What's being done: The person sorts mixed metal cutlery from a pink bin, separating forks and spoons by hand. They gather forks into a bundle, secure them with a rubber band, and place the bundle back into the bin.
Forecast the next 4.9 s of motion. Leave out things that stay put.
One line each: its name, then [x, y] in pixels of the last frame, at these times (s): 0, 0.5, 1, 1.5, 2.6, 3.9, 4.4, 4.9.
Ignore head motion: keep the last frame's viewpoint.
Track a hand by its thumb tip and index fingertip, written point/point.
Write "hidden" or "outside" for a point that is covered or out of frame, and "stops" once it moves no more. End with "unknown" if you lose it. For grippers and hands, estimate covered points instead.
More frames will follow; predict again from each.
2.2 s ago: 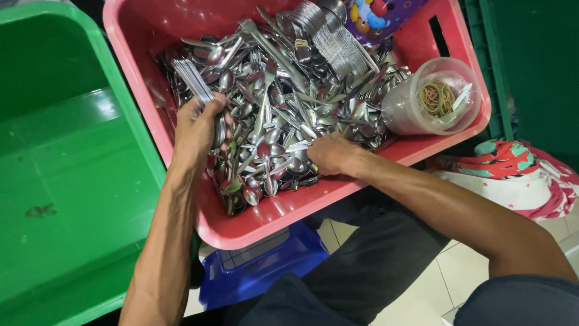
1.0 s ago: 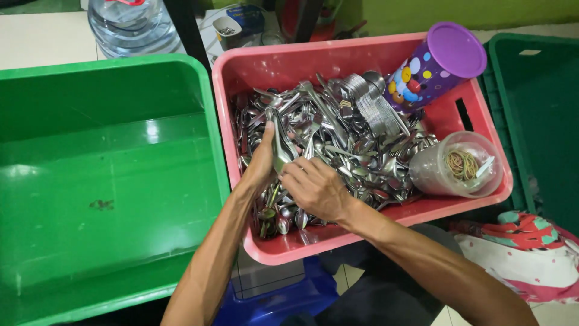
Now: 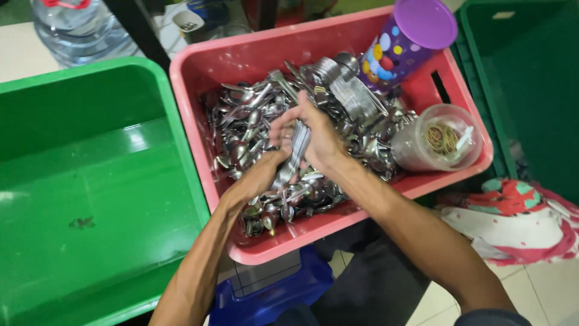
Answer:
bundle of metal spoons: [294, 152] [307, 156] [304, 156] [309, 165] [307, 157] [309, 161] [314, 166] [314, 167]
left hand: [293, 153]/[296, 174] [313, 178]/[309, 190] [310, 177]/[315, 184] [318, 180]/[319, 191] [322, 180]/[310, 174] [319, 185]/[309, 177] [320, 189]/[300, 184] [320, 191]/[304, 183]
right hand: [305, 92]/[284, 119] [307, 91]/[297, 131] [312, 150]/[308, 130] [309, 140]/[304, 137] [326, 151]/[326, 127] [336, 146]/[329, 137] [339, 146]/[335, 142] [338, 149]/[335, 145]

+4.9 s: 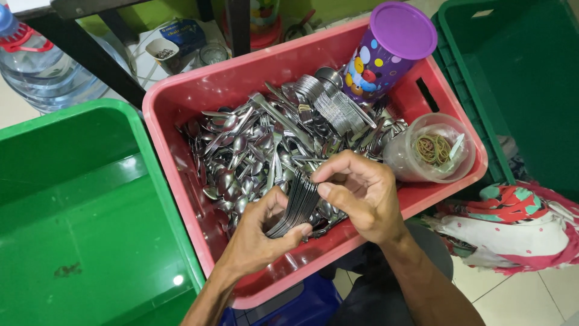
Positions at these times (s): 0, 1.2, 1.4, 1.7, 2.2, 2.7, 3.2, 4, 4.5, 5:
bundle of metal spoons: [298, 205] [300, 208] [299, 208] [302, 208] [302, 209] [303, 208] [303, 210] [302, 213] [306, 214] [295, 208]
left hand: [307, 228]/[290, 221] [309, 226]/[288, 219] [309, 227]/[288, 217] [309, 227]/[290, 217] [309, 226]/[291, 218] [309, 227]/[291, 215] [311, 225]/[292, 213] [312, 226]/[292, 212] [313, 226]/[295, 214] [310, 224]/[307, 229]
right hand: [321, 187]/[317, 180] [322, 194]/[321, 185] [321, 196]/[321, 186] [323, 192]/[324, 185] [320, 197]/[320, 187] [324, 196]/[318, 184] [325, 196]/[321, 187] [322, 195]/[318, 185] [323, 194]/[322, 187] [293, 147]/[310, 182]

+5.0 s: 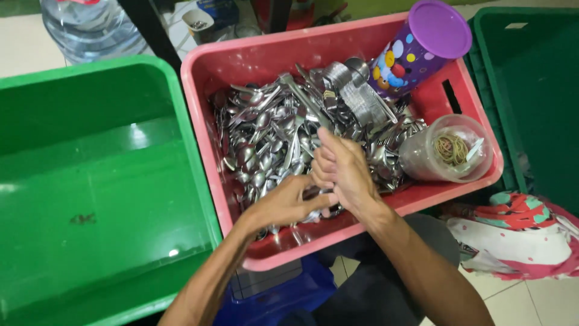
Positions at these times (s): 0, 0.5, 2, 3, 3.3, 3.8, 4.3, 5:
bundle of metal spoons: [318, 186] [242, 141] [248, 145] [235, 142] [242, 144] [244, 146] [245, 149] [258, 146]
metal spoon: hidden hidden hidden hidden hidden hidden [354, 189] [284, 149]
left hand: [330, 204]/[325, 209] [257, 137]/[261, 137] [261, 138]/[269, 141] [246, 137]/[253, 138] [255, 138]/[261, 137] [250, 134]/[256, 134] [258, 136]/[265, 155] [254, 144]/[259, 140]
right hand: [326, 128]/[337, 162] [334, 117]/[329, 117] [354, 167]/[362, 171] [302, 154]/[312, 153] [307, 151]/[313, 155] [263, 173]/[262, 149] [354, 196]/[363, 200] [290, 149]/[296, 145]

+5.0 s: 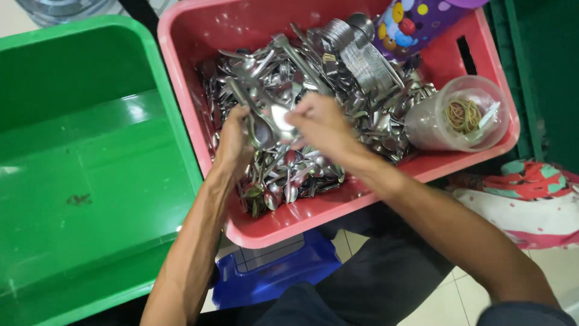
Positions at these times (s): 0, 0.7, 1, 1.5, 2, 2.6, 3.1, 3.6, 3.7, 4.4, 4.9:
bundle of metal spoons: [251, 114] [233, 118] [246, 116] [247, 115] [265, 125] [266, 119] [259, 117] stops
left hand: [245, 111]/[252, 107] [242, 108]/[247, 106] [242, 99]/[256, 108] [244, 99]/[256, 108] [258, 102]/[275, 115] [270, 116]/[282, 113] [263, 131]/[268, 103] [264, 125]/[262, 105] [259, 126]/[260, 106] stops
right hand: [285, 116]/[292, 111] [354, 159]/[356, 160] [350, 157]/[352, 157] [342, 155]/[343, 153] [272, 131]/[287, 141] [272, 113]/[290, 64] [380, 98]/[383, 108] [388, 146]/[390, 144] [366, 127]/[373, 127] [343, 112]/[346, 115] [378, 145]/[386, 139]

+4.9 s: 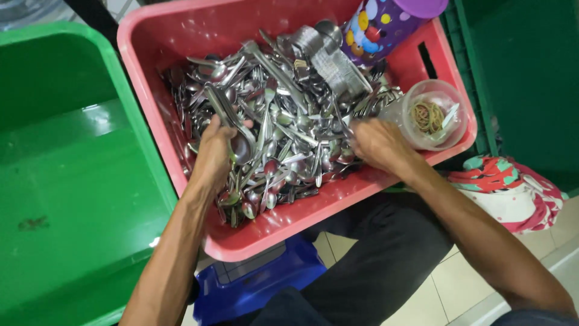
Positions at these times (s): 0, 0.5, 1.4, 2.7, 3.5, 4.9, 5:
bundle of metal spoons: [231, 123] [221, 122] [212, 124] [266, 142] [279, 140] [287, 152] [292, 155]
left hand: [232, 132]/[234, 111] [231, 120]/[231, 115] [216, 133]/[224, 110] [254, 137]/[273, 126] [281, 169]/[279, 166] [299, 167]/[299, 178] [308, 175]/[306, 185]
right hand: [352, 145]/[359, 139] [231, 161]/[229, 148] [342, 124]/[342, 126] [269, 69]/[249, 111] [276, 115]/[278, 116] [277, 75]/[287, 119] [281, 72]/[296, 114]

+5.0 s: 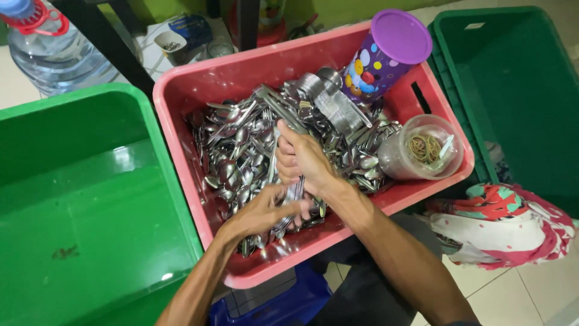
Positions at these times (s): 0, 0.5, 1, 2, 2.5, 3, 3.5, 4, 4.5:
bundle of metal spoons: [292, 187] [283, 173] [285, 183] [287, 183] [290, 187] stops
left hand: [306, 206]/[306, 215] [296, 199]/[295, 203] [301, 213]/[312, 206] [303, 212]/[311, 202] [304, 213]/[311, 204] [303, 212]/[308, 206] [303, 213]/[309, 205] [303, 214]/[309, 207] [302, 215]/[307, 211]
right hand: [281, 119]/[295, 152] [291, 180]/[288, 144] [301, 177]/[300, 166] [304, 173]/[299, 163] [305, 174]/[305, 168] [306, 174]/[307, 168] [309, 174]/[307, 168] [306, 176]/[305, 169] [306, 178]/[306, 172]

